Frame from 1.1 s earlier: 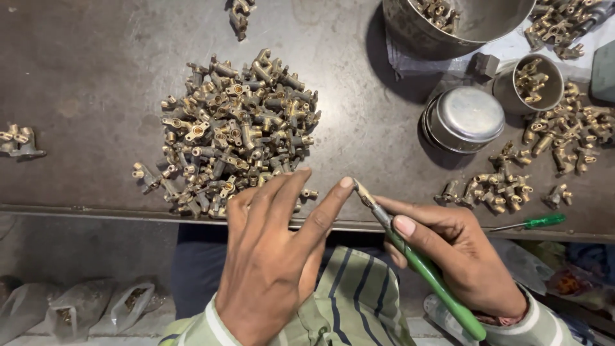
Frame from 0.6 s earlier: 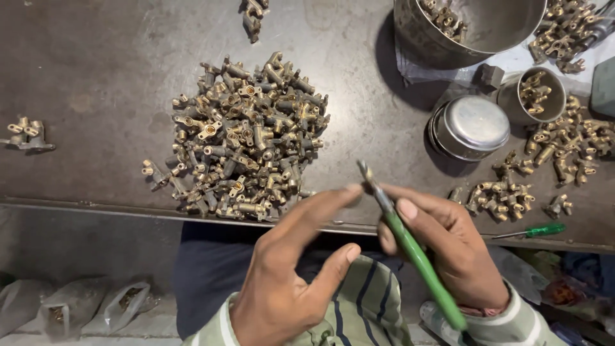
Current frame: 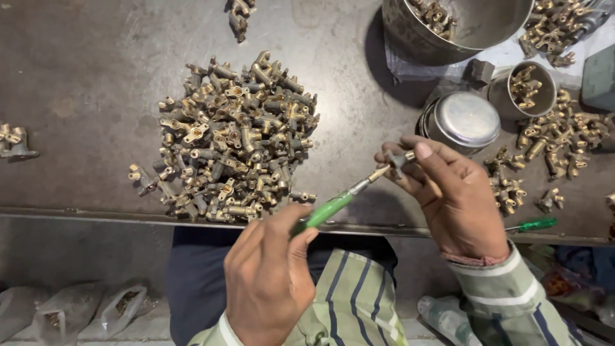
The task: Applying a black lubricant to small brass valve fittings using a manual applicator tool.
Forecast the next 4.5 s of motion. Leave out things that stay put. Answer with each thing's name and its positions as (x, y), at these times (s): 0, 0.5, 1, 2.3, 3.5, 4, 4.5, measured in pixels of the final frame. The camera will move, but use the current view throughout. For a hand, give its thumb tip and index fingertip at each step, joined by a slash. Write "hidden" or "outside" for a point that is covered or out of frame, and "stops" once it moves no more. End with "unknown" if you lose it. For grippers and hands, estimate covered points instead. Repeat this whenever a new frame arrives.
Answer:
green-handled applicator brush: (325, 211) (313, 216) (307, 208) (319, 223) (328, 235) (370, 180) (269, 186)
small brass valve fitting: (400, 161) (371, 175) (356, 172) (374, 175) (383, 187) (423, 148) (450, 220)
left hand: (308, 228)/(301, 207) (293, 228)/(290, 203) (288, 229)/(293, 202) (318, 224)/(312, 201) (315, 237)/(314, 205) (353, 196)/(350, 148) (264, 213)/(242, 168)
right hand: (422, 151)/(401, 143) (387, 168)/(372, 158) (376, 164)/(359, 162) (391, 169)/(382, 165) (399, 185)/(383, 176) (419, 158)/(395, 161) (340, 195)/(339, 180)

